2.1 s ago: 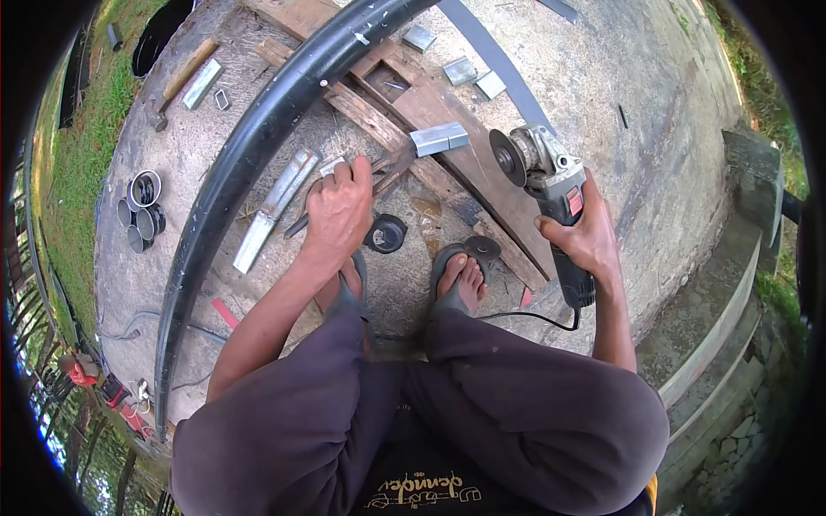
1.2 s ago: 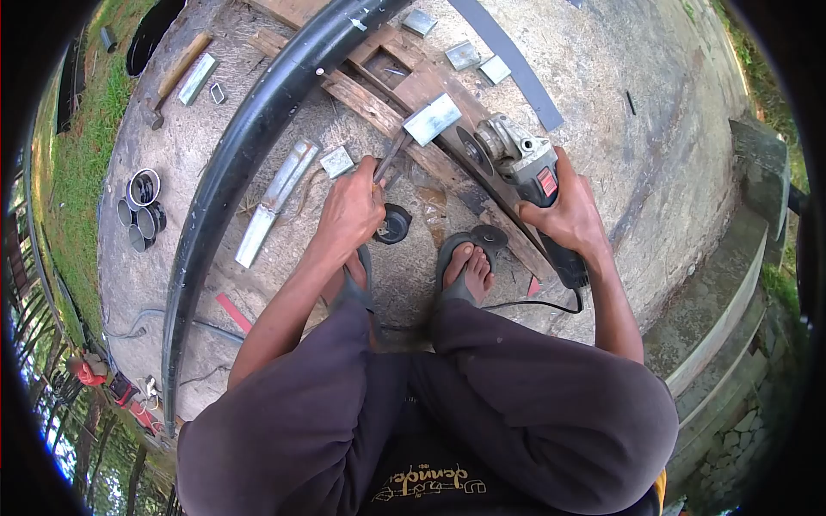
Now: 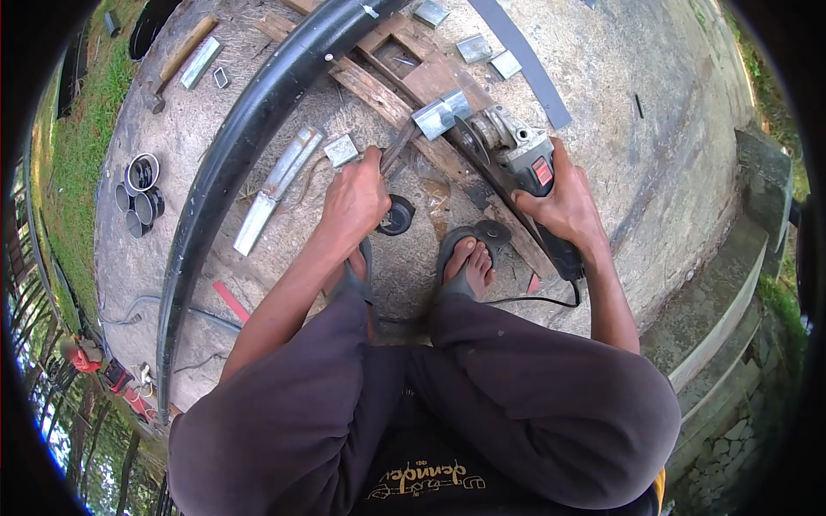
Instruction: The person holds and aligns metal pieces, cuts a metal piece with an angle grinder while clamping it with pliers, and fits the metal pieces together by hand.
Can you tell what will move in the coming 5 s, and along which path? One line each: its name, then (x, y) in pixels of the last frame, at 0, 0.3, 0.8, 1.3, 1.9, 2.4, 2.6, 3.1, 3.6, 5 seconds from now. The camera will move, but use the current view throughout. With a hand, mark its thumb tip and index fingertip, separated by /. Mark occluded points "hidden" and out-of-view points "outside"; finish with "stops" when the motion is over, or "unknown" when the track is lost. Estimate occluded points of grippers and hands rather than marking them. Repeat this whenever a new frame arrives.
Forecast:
right hand: (523, 196)/(547, 143) (524, 194)/(548, 142) (521, 189)/(546, 139) (520, 186)/(546, 135) (531, 189)/(552, 137) (518, 191)/(543, 139) (516, 189)/(542, 137) (517, 181)/(541, 131) stops

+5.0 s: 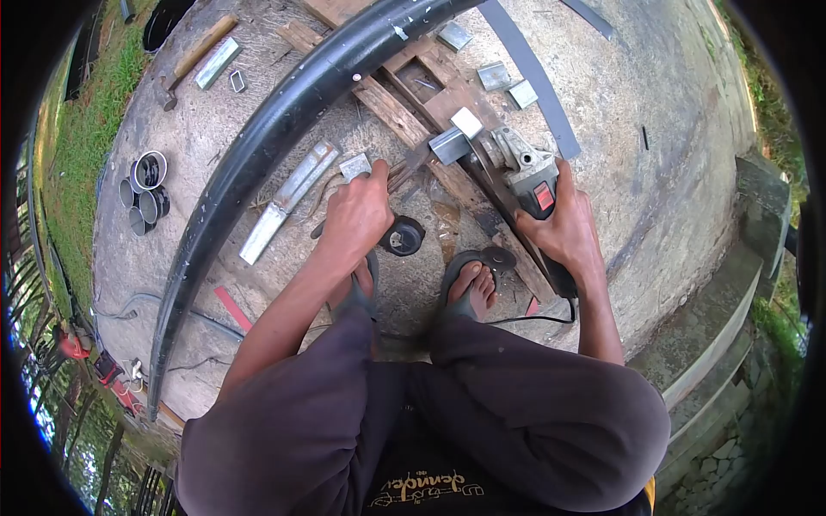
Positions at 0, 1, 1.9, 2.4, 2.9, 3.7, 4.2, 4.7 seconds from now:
angle grinder: (534, 192) (530, 189) (595, 240) (572, 230) (570, 204) (621, 216) stops
orange and black handled pliers: (392, 181) (393, 180) (393, 188) (388, 204) (388, 204) (386, 200) (491, 153) (374, 192)
short galvanized tube section: (449, 144) (449, 146) (448, 144) (458, 152) (458, 152) (437, 142) (514, 82) (508, 102)
left hand: (376, 196)/(375, 182) (377, 191)/(378, 177) (398, 204)/(383, 171) (518, 325)/(517, 269) (491, 298)/(496, 246) (377, 219)/(371, 201) (478, 167)/(472, 148) (349, 233)/(359, 207)
right hand: (528, 214)/(555, 162) (522, 213)/(553, 159) (643, 247)/(598, 214) (579, 237)/(557, 197) (545, 227)/(558, 209) (605, 233)/(628, 223) stops

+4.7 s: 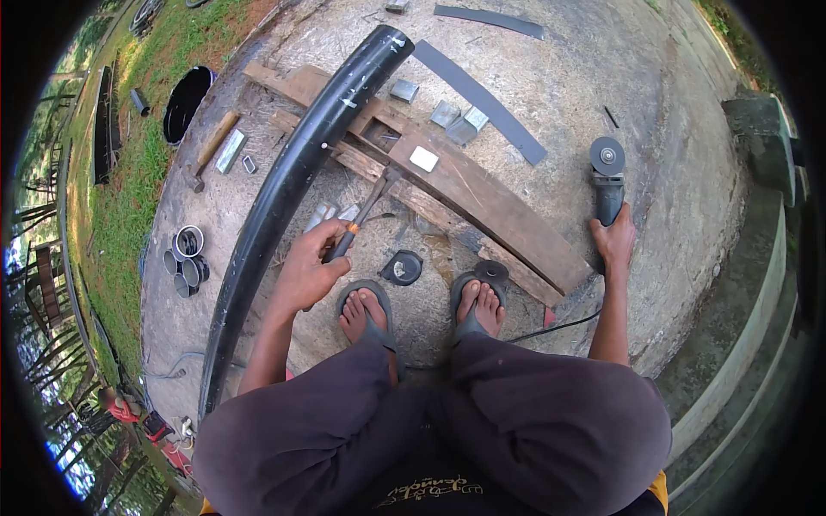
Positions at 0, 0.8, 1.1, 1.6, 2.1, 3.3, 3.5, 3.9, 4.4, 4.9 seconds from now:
orange and black handled pliers: (352, 228) (324, 292) (320, 299) (314, 312) stops
small shiny metal offcut: (423, 159) (423, 159) (423, 159) (423, 159) (423, 159) (423, 159) (423, 159) (410, 158) (370, 196) (327, 241)
longer galvanized rectangular tube: (230, 151) (230, 151) (230, 151) (230, 151) (234, 141) (379, 222) (404, 184) (418, 173) (353, 240) (315, 267)
left hand: (342, 265)/(348, 244) (332, 278)/(326, 266) (341, 254)/(336, 239) (220, 190)/(208, 174) (237, 148)/(225, 126) (387, 227)/(378, 197) (419, 195)/(412, 161) (411, 186)/(419, 152) (359, 248)/(342, 217) (301, 251)/(326, 210)

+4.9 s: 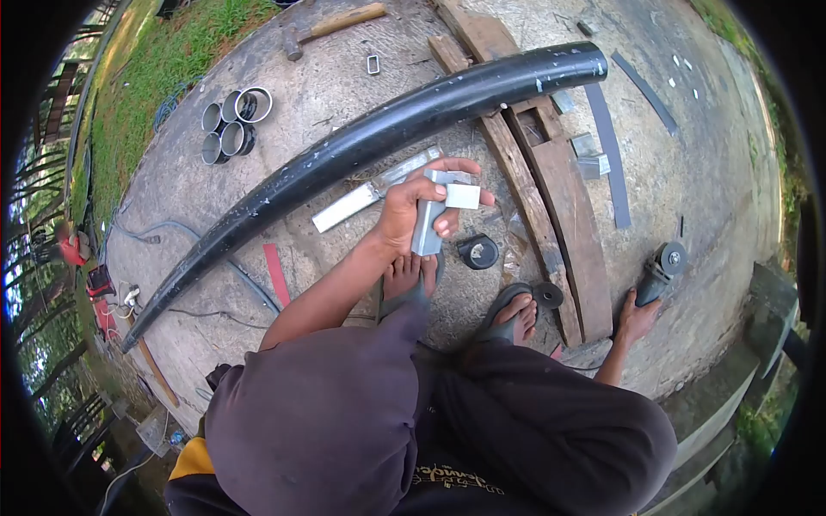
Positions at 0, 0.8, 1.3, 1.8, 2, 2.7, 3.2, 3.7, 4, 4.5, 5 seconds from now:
longer galvanized rectangular tube: (431, 213) (381, 230) (418, 214) (465, 196) (469, 244) (493, 271) (508, 270) (549, 223) (569, 217) (566, 205) (564, 205)
small square galvanized piece: (460, 179) (460, 179) (460, 179) (488, 204) (511, 238) (521, 254) (531, 254) (569, 229) (575, 215) (568, 201) (564, 201)
left hand: (436, 191)/(475, 166) (381, 246)/(387, 207) (427, 216)/(431, 179) (475, 207)/(485, 176) (499, 231)/(519, 212) (504, 206)/(536, 236) (530, 224)/(548, 228) (579, 245)/(572, 206) (563, 238)/(568, 197) (535, 215)/(534, 194) (545, 222)/(543, 199)
right hand: (635, 290)/(658, 298) (634, 289)/(657, 297) (635, 286)/(657, 297) (646, 286)/(668, 292) (586, 265)/(620, 247) (502, 277)/(533, 235) (507, 271)/(543, 221) (532, 254)/(579, 209) (578, 230)/(579, 193) (571, 221)/(580, 182) (565, 218)/(574, 190)

